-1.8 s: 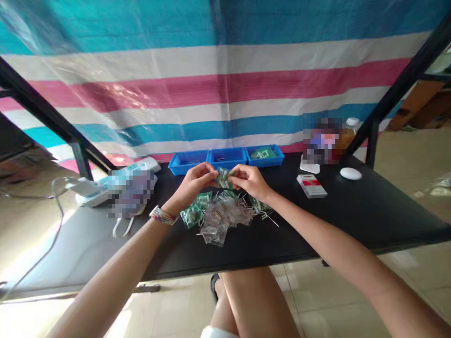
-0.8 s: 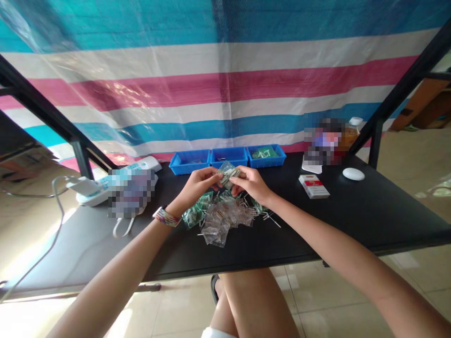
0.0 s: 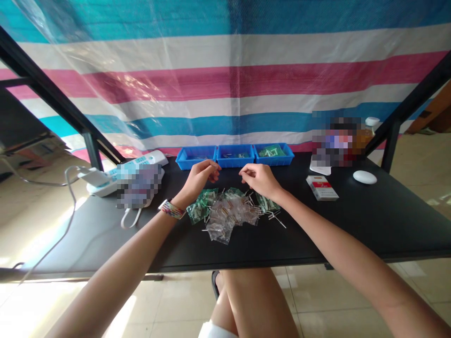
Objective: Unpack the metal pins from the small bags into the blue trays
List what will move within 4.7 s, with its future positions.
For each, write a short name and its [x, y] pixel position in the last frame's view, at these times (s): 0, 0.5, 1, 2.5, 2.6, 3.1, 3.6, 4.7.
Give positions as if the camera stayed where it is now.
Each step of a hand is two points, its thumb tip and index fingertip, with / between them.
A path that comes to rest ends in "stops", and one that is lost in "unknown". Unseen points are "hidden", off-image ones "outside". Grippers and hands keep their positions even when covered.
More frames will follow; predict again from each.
small green bag of pins: [233, 194] [233, 194] [233, 194] [237, 176] [237, 173] [231, 172] [233, 175] [267, 151]
small green bag of pins: [267, 203] [267, 203] [267, 203] [267, 203] [267, 203] [267, 203] [267, 203] [265, 193]
left hand: [218, 168]/[219, 171] [220, 173]/[222, 175] [221, 176]/[223, 177] [226, 167]/[222, 180] [224, 165]/[219, 188] [231, 175]/[227, 178] [233, 177]/[230, 178] [230, 179]/[230, 182]
right hand: [242, 176]/[240, 178] [237, 155]/[243, 151] [238, 153]/[243, 144] [240, 174]/[241, 175] [242, 172]/[241, 173] [240, 180]/[231, 174] [237, 177]/[241, 175] [262, 189]/[265, 187]

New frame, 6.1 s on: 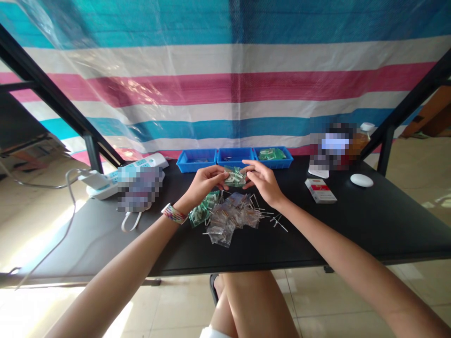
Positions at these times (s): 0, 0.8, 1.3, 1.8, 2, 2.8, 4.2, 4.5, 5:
small green bag of pins: [235, 177] [267, 150] stops
metal pin: [285, 208] [285, 208] [283, 202] [233, 179] [231, 175] [233, 175] hidden hidden hidden
left hand: [231, 175]/[229, 177] [226, 177]/[227, 178] [230, 185]/[232, 187] [228, 174]/[230, 183] [229, 175]/[228, 184] [232, 179]/[227, 181] [220, 171]/[221, 176] stops
right hand: [244, 174]/[240, 165] [257, 169]/[256, 174] [289, 208]/[291, 211] [236, 182]/[240, 180] [234, 176]/[238, 176] [238, 175]/[242, 175] [243, 166]/[244, 161] [229, 190]/[224, 193] [243, 186]/[231, 188]

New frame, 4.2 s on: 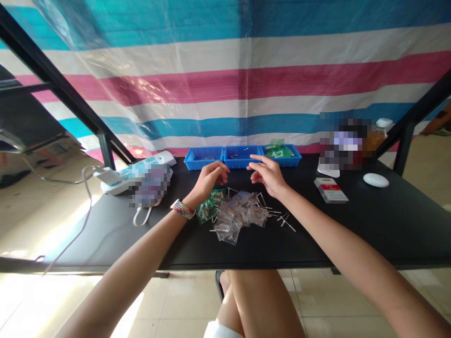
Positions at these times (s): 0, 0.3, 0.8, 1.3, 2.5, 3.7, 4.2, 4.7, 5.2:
metal pin: [233, 190] [232, 189] [239, 185] [246, 184] [239, 174] hidden hidden hidden hidden
metal pin: hidden hidden hidden hidden hidden [246, 183] [240, 176] [242, 169] [240, 173]
left hand: [227, 168]/[228, 173] [228, 169]/[229, 175] [229, 169]/[229, 175] [231, 173]/[231, 177] [236, 173]/[233, 182] [241, 187]/[240, 184] [233, 171]/[234, 173] [231, 162]/[232, 165] [236, 170]/[234, 179]
right hand: [250, 164]/[251, 159] [236, 188]/[231, 190] [250, 184]/[237, 185] [254, 181]/[251, 184] [244, 176]/[247, 175] [249, 176]/[247, 174] [246, 180]/[248, 179] [252, 170]/[252, 169] [245, 175]/[248, 174]

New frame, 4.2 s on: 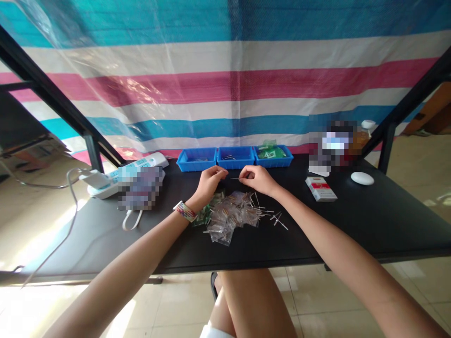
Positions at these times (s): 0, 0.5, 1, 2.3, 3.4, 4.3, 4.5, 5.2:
small clear bag of pins: hidden hidden [244, 199] [244, 199] [244, 199] [242, 192] [238, 183] [231, 178]
left hand: [227, 172]/[227, 175] [225, 164]/[226, 166] [229, 171]/[228, 180] [229, 177]/[228, 181] [224, 173]/[226, 176] [232, 188]/[232, 190] [233, 185]/[232, 187] [232, 182]/[233, 182]
right hand: [240, 181]/[241, 180] [245, 171]/[245, 170] [238, 176]/[241, 175] [235, 177]/[239, 177] [241, 172]/[239, 173] [239, 186]/[240, 183] [238, 179]/[239, 174] [236, 178]/[239, 176]

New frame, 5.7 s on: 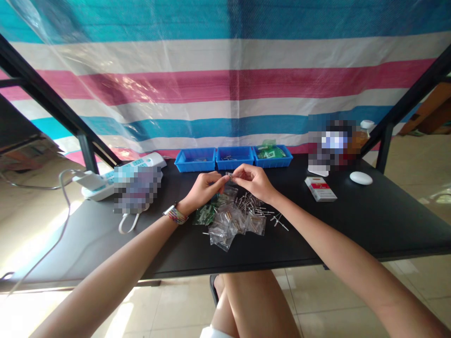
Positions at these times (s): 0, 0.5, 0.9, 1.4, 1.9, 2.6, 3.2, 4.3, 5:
small clear bag of pins: [228, 178] [224, 170] [197, 156] [195, 155] hidden hidden hidden hidden hidden
small clear bag of pins: hidden [230, 192] [230, 192] [240, 186] [236, 172] [228, 179] [226, 177] [199, 156] hidden
small green bag of pins: [221, 200] [221, 200] [221, 200] [221, 200] [221, 200] [221, 200] [221, 200] [222, 195] [228, 179]
left hand: [229, 177]/[222, 194] [223, 171]/[223, 178] [197, 156]/[195, 153] [189, 159]/[189, 151] [210, 164]/[214, 166] [228, 175]/[222, 194] [225, 176]/[226, 174] [196, 158]/[189, 147] [230, 179]/[228, 178]
right hand: [232, 180]/[234, 180] [238, 178]/[231, 175] [231, 191]/[231, 188] [234, 191]/[236, 192] [238, 171]/[243, 170] [230, 180]/[231, 179] [238, 180]/[230, 172] [232, 193]/[233, 194] [236, 170]/[238, 172]

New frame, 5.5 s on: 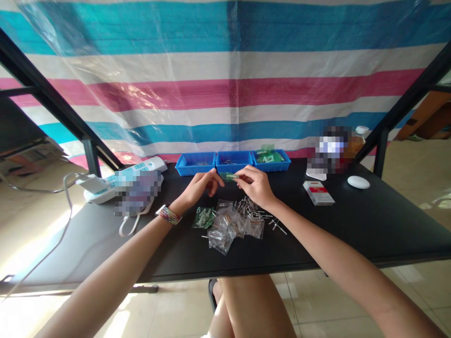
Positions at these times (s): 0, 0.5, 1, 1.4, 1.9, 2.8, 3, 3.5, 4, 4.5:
small green bag of pins: [228, 176] [227, 176] [275, 143] [266, 153] [264, 154] stops
small clear bag of pins: hidden hidden [255, 203] [255, 203] [255, 203] [255, 203] [255, 203] [257, 203] [247, 188] [230, 181]
left hand: [217, 170]/[219, 188] [225, 180]/[224, 181] [220, 178]/[219, 182] [220, 179]/[220, 184] [221, 181]/[221, 187] [229, 193]/[230, 195] [232, 205]/[236, 203] [231, 205]/[235, 204] [234, 193]/[234, 193] [230, 181]/[220, 193]
right hand: [233, 179]/[234, 181] [231, 179]/[229, 171] [280, 147]/[276, 140] [274, 159]/[266, 156] [269, 160]/[266, 157] [263, 161]/[262, 154] [260, 164]/[260, 165] [255, 206]/[255, 198] [245, 190]/[250, 184] [232, 183]/[237, 181]

